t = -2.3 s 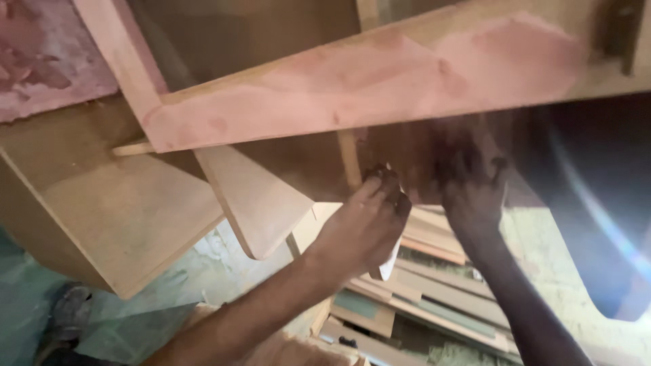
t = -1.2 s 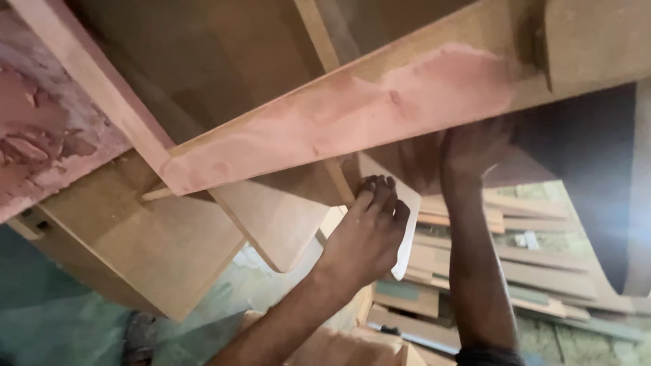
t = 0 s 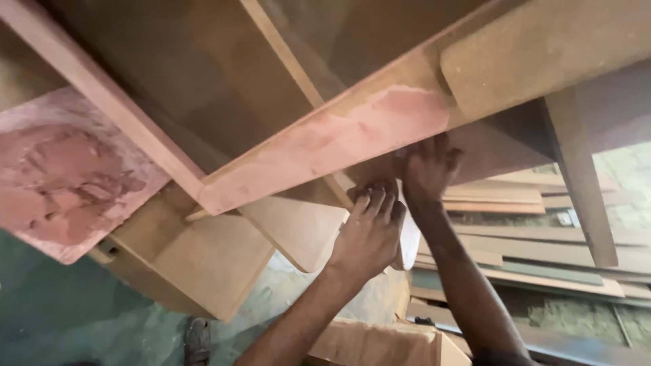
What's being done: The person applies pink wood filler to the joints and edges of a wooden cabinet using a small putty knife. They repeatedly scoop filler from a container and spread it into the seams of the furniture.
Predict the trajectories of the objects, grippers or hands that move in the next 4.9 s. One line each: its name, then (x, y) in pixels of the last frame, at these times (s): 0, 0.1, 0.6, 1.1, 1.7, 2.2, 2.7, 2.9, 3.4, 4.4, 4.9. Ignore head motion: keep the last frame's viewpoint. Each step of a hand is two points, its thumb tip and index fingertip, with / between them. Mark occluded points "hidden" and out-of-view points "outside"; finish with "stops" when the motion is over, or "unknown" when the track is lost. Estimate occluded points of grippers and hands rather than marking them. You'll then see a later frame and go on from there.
small flat metal putty knife: (405, 161) (418, 155) (425, 140) (430, 258) (312, 332) (346, 344) (379, 354) outside (394, 329) (366, 288) (338, 300)
left hand: (394, 226)/(389, 199) (393, 227)/(389, 203) (396, 224)/(393, 203) (376, 223)/(387, 190) (277, 359)/(273, 321) outside outside (353, 359)/(351, 361) (379, 318)/(376, 320) (358, 271)/(351, 276) (330, 282)/(323, 280)
right hand: (406, 139)/(427, 125) (426, 133)/(448, 119) (432, 143)/(444, 125) (425, 255)/(426, 238) (305, 319)/(299, 312) (359, 338)/(353, 333) outside/(384, 341) outside/(419, 339) (409, 359)/(420, 360) (513, 111)/(509, 91) (520, 136)/(534, 95)

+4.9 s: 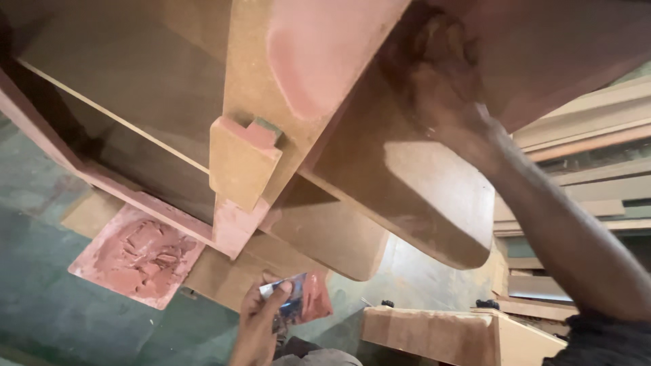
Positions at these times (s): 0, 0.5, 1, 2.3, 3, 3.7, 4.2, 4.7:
small flat metal putty knife: (298, 298) (284, 310) (274, 311) (307, 312) (283, 336) (293, 336) (289, 320) (282, 299)
left hand: (284, 284)/(282, 284) (271, 295)/(268, 298) (261, 300)/(259, 303) (295, 302)/(298, 285) (270, 334)/(269, 318) (282, 333)/(279, 314) (277, 320)/(278, 305) (270, 295)/(273, 282)
right hand: (403, 93)/(393, 50) (377, 78)/(367, 48) (377, 58)/(375, 50) (329, 334)/(334, 296) (315, 351)/(311, 311) (319, 331)/(304, 306) (329, 322)/(309, 308) (306, 309)/(300, 287)

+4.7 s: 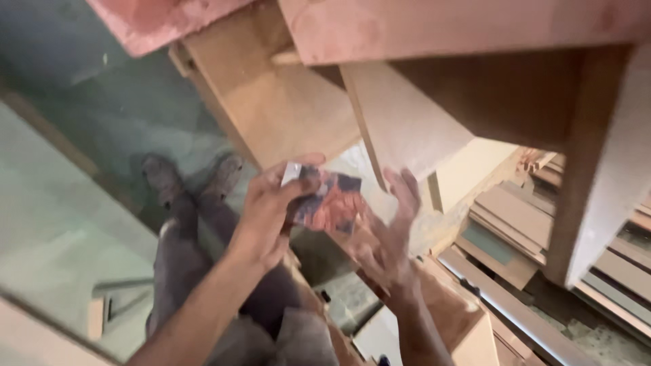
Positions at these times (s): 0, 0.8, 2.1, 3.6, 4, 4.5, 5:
small flat metal putty knife: (321, 198) (319, 158) (305, 111) hidden (307, 125) (303, 142) (301, 149)
left hand: (312, 183)/(321, 163) (316, 145)/(323, 128) (310, 121)/(324, 110) unknown
right hand: (361, 246)/(359, 202) (333, 217)/(343, 190) outside outside outside outside outside

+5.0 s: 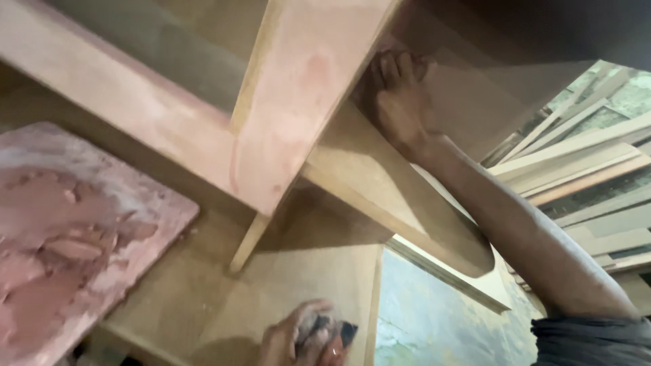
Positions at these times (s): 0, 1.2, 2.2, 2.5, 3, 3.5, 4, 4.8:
small flat metal putty knife: (328, 342) (347, 320) (302, 298) (304, 301) (313, 306) (307, 299) (298, 287) (320, 306)
left hand: (317, 331)/(321, 309) (336, 304)/(337, 277) (290, 288)/(286, 265) (293, 290)/(293, 270) (305, 298)/(308, 275) (304, 291)/(311, 271) (289, 275)/(294, 254) (306, 295)/(307, 277)
right hand: (376, 98)/(374, 74) outside/(398, 340) (479, 165)/(463, 132) (415, 83)/(399, 49) (384, 89)/(385, 50) (385, 77)/(396, 35) (460, 134)/(440, 76) (423, 91)/(415, 90)

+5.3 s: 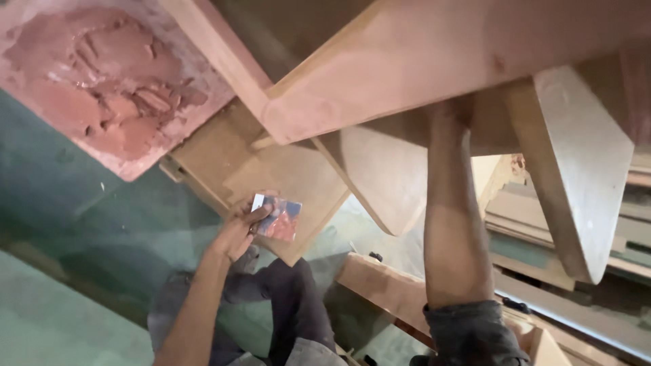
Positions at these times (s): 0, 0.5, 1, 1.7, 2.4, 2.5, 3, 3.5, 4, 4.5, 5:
small flat metal putty knife: (276, 217) (274, 242) (271, 251) (275, 257) (282, 259) (289, 247) (301, 239) (282, 233) (279, 210) (307, 201) (312, 199)
left hand: (270, 207)/(275, 195) (267, 233)/(271, 220) (263, 243)/(268, 229) (268, 249)/(272, 236) (273, 251)/(275, 240) (278, 246)/(280, 234) (283, 229)/(292, 217) (272, 227)/(276, 215) (268, 210)/(268, 194) (299, 198)/(306, 187) (304, 198)/(309, 185)
right hand: (459, 38)/(455, 47) (480, 40)/(472, 51) (453, 11)/(442, 20) (447, 27)/(436, 39) (435, 34)/(420, 15) (430, 64)/(418, 37) (329, 255)/(326, 213) (322, 261)/(331, 230) (298, 259)/(296, 234) (399, 58)/(386, 36) (398, 60)/(383, 38)

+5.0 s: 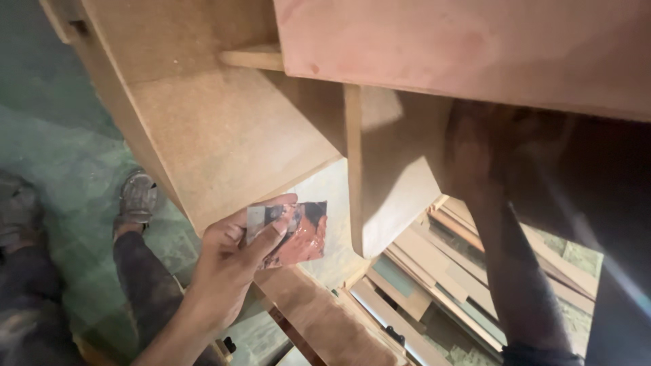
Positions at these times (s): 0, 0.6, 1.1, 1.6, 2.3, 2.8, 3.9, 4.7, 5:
small flat metal putty knife: (288, 234) (264, 227) (273, 224) (283, 232) (307, 239) (314, 235) (308, 267) (332, 280) (331, 283)
left hand: (278, 229)/(290, 211) (255, 220)/(266, 199) (264, 218)/(276, 200) (269, 225)/(286, 203) (294, 229)/(315, 214) (301, 228)/(316, 223) (302, 257)/(322, 240) (326, 268)/(347, 255) (324, 268)/(344, 257)
right hand: (451, 111)/(455, 79) (452, 114)/(460, 80) (467, 116)/(483, 77) (447, 155)/(450, 125) (300, 278)/(321, 236) (447, 154)/(451, 124) (456, 101)/(465, 59) (429, 191)/(423, 167) (443, 198)/(435, 171)

